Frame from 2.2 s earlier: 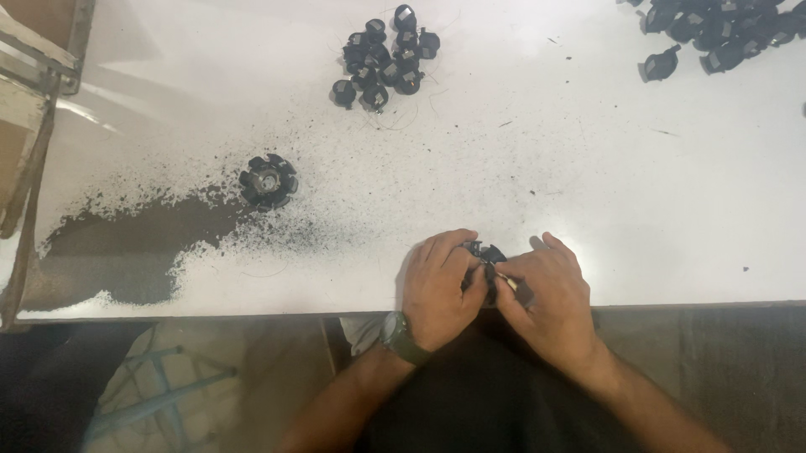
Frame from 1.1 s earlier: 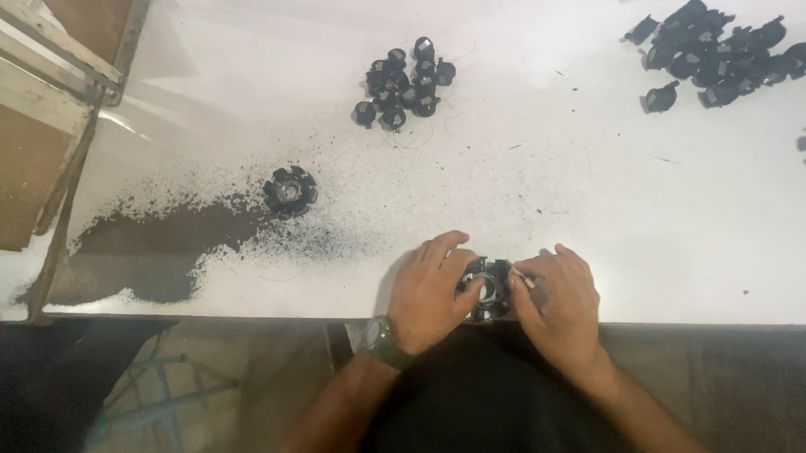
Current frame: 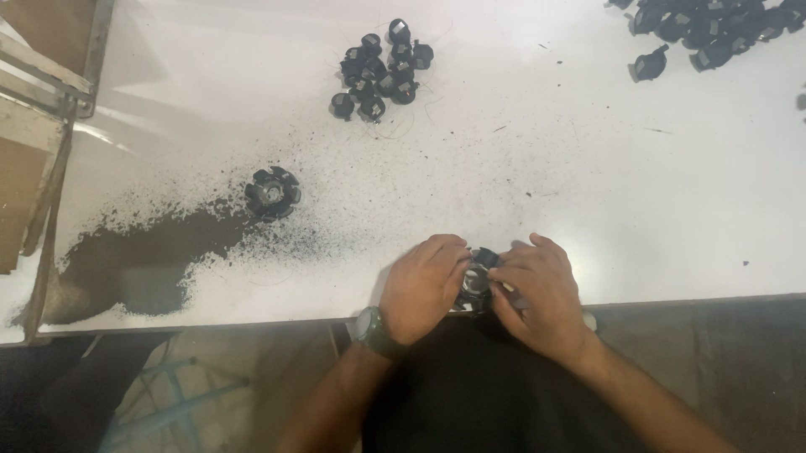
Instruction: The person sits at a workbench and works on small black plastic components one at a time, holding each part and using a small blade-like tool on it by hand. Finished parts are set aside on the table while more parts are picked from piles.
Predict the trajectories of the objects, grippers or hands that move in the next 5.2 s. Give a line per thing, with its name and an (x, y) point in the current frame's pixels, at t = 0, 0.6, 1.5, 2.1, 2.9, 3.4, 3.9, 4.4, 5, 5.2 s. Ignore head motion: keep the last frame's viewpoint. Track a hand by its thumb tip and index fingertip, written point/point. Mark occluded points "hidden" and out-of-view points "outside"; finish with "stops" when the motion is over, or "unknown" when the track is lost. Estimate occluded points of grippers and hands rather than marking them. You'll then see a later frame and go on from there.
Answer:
small blade with pale taped handle: (506, 286) (500, 280) (602, 215) (603, 226) (479, 280) (477, 278) (467, 274) (488, 273) (482, 267) (484, 280)
black stator ring with metal hub: (475, 279) (450, 281) (530, 239) (553, 234) stops
black stator ring with metal hub: (272, 193) (272, 193) (288, 197) (444, 274) (445, 273) (446, 270) (447, 269) (443, 275) (449, 279) (450, 280)
left hand: (466, 262)/(464, 253) (461, 271)/(458, 262) (319, 212)/(243, 165) (467, 307)/(445, 221) (446, 273)/(442, 262) (450, 268)/(444, 267) (446, 270)/(441, 268) (431, 271)/(420, 258) (440, 281)/(440, 270) (438, 260)/(435, 255)
right hand: (493, 287)/(495, 269) (492, 281)/(491, 265) (597, 219)/(607, 216) (604, 227)/(616, 224) (473, 283)/(471, 267) (470, 281)/(470, 266) (469, 282)/(465, 270) (476, 274)/(478, 263) (472, 269)/(471, 257) (473, 282)/(472, 268)

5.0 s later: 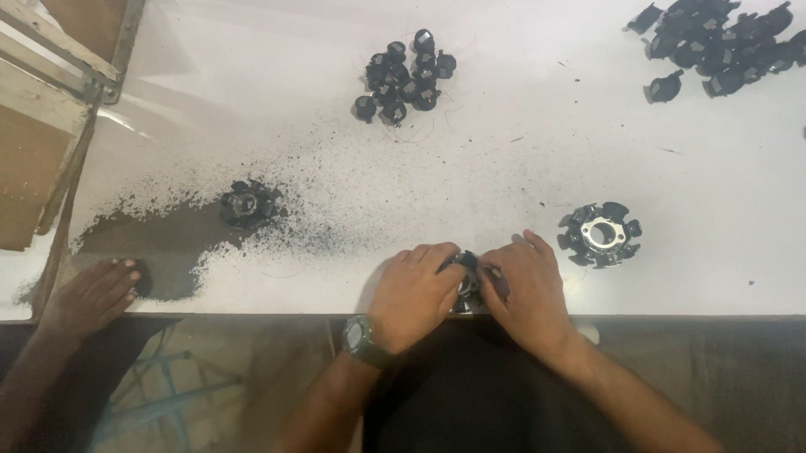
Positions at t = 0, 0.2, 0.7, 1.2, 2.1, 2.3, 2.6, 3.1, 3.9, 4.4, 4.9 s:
small blade with pale taped handle: (494, 273) (495, 285) (487, 283) (477, 274) (595, 229) (595, 226) (602, 232) (504, 276) (489, 282) (495, 282) (488, 280)
black stator ring with metal hub: (462, 282) (462, 283) (462, 281) (464, 284) (576, 239) stops
black stator ring with metal hub: (247, 204) (247, 204) (247, 204) (247, 204) (326, 217) (391, 226) (462, 271) stops
left hand: (452, 284)/(453, 273) (451, 264)/(448, 259) (444, 274)/(444, 264) (450, 283)/(450, 274) (340, 246)/(261, 194) (412, 256)/(370, 190) (464, 308)/(453, 234) (470, 279)/(467, 260) (458, 283)/(457, 272) (462, 273)/(457, 271) (460, 270)/(454, 269)
right hand: (484, 274)/(484, 262) (484, 287)/(485, 273) (479, 287)/(477, 271) (476, 285)/(473, 274) (593, 235)/(607, 235) (591, 231)/(603, 231) (603, 238)/(617, 228) (508, 283)/(516, 270) (482, 283)/(482, 266) (487, 284)/(485, 269) (485, 284)/(482, 272)

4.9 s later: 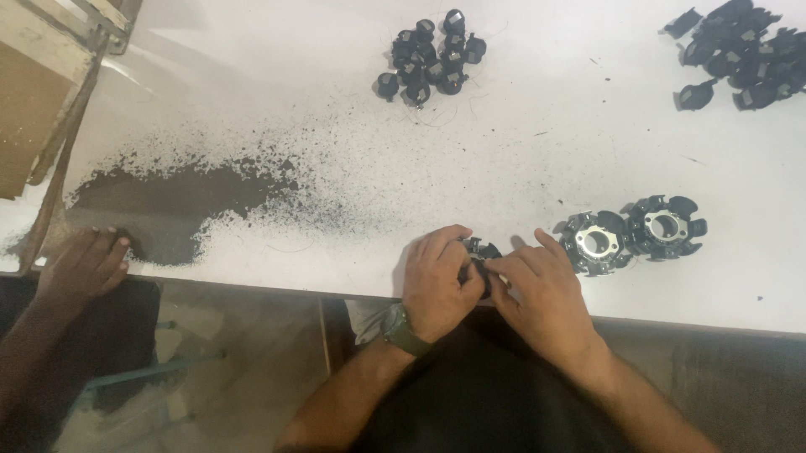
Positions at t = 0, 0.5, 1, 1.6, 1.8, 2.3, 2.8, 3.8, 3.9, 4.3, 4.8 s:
small blade with pale taped handle: (499, 276) (510, 267) (509, 266) (504, 279) (504, 281) (486, 261) (614, 228) outside outside outside outside
black stator ring with metal hub: (664, 228) (664, 228) (664, 228) (664, 228) (664, 228) (664, 228) (672, 223) outside stops
black stator ring with metal hub: (594, 243) (594, 243) (594, 243) (594, 243) (594, 243) (594, 243) (594, 240) outside stops
black stator ring with metal hub: (477, 267) (478, 267) (479, 270) (479, 273) (479, 273) (478, 273) (494, 272) (736, 225) (784, 227) outside outside
left hand: (470, 262)/(464, 261) (474, 261)/(471, 243) (465, 271)/(466, 261) (467, 261)/(464, 252) (463, 265)/(463, 256) (460, 270)/(460, 259) (507, 310)/(500, 229) (669, 269)/(731, 220) (710, 267)/(773, 229) outside outside
right hand: (495, 279)/(493, 267) (503, 267)/(505, 256) (500, 268)/(500, 254) (493, 278)/(494, 262) (492, 279)/(495, 265) (488, 275)/(486, 261) (615, 234)/(631, 227) outside outside outside outside

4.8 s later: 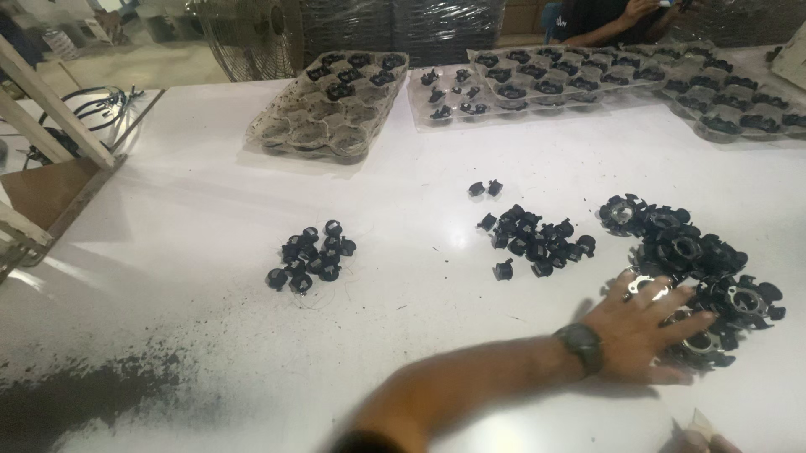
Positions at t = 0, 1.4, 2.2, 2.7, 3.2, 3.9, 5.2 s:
small blade with pale taped handle: (700, 427) (562, 376) (409, 416) (384, 420) (393, 440) outside outside
black stator ring with metal hub: (700, 342) (656, 357) (656, 357) (656, 357) hidden hidden hidden
small black plastic bobbin: hidden (317, 368) (335, 433) (370, 452) outside outside outside
small black plastic bobbin: hidden (309, 338) (341, 375) stops
left hand: (708, 386)/(729, 311) (342, 377)/(326, 344) outside/(323, 426) outside/(370, 430) outside outside outside
right hand: (673, 378)/(691, 385) (560, 366)/(573, 360) (425, 432)/(413, 424) outside/(381, 429) outside/(393, 447) outside outside

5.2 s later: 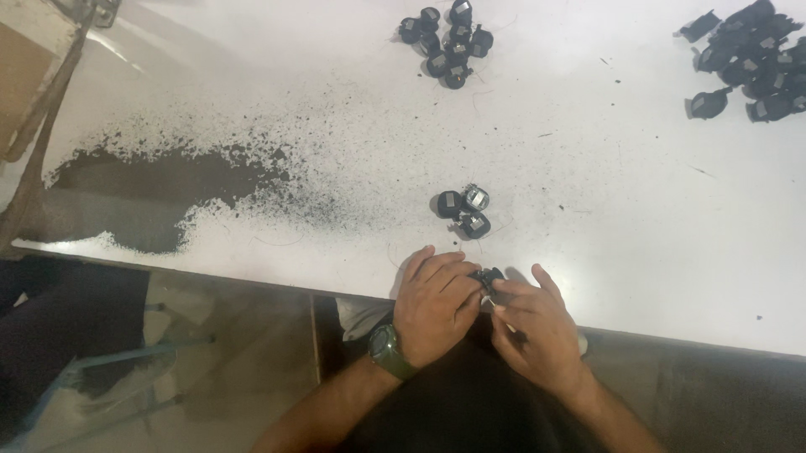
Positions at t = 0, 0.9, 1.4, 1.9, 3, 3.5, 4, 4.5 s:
small blade with pale taped handle: (499, 315) (523, 268) (513, 265) (512, 268) (511, 315) (610, 242) (562, 249) (504, 258)
small black plastic bobbin: (490, 282) (489, 281) (494, 285) (495, 287) (498, 291) (587, 221) (730, 122) (730, 122)
small black plastic bobbin: (474, 224) (474, 224) (474, 224) (474, 224) (474, 224) (474, 224) (476, 225) (489, 283)
left hand: (477, 292)/(476, 285) (476, 292)/(470, 252) (470, 286)/(470, 276) (481, 301)/(482, 291) (482, 300)/(474, 294) (441, 262)/(438, 256) (486, 232)/(471, 210) (477, 297)/(490, 268)
right hand: (496, 314)/(503, 308) (516, 298)/(514, 277) (495, 304)/(506, 272) (495, 305)/(505, 277) (502, 309)/(510, 298) (608, 243)/(619, 237) (570, 271)/(561, 254) (493, 302)/(501, 264)

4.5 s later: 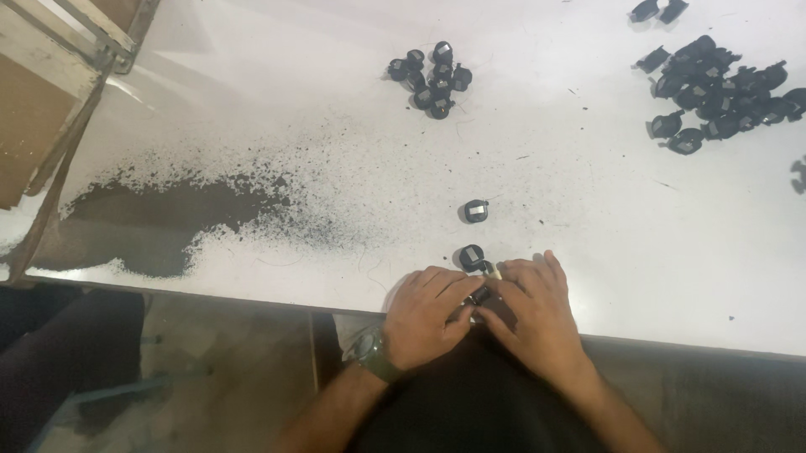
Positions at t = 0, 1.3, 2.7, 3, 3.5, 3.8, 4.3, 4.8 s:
small blade with pale taped handle: (492, 272) (493, 321) (494, 322) (496, 331) (495, 324) (510, 273) (504, 278) (505, 278)
left hand: (468, 309)/(478, 281) (464, 311)/(464, 305) (464, 307)/(461, 306) (465, 304)/(461, 300) (462, 308)/(461, 300) (447, 300)/(449, 270) (469, 314)/(471, 301) (485, 321)/(475, 291)
right hand: (484, 314)/(489, 278) (486, 321)/(491, 309) (487, 317)/(492, 310) (487, 325)/(492, 316) (487, 319)/(484, 311) (496, 311)/(501, 287) stops

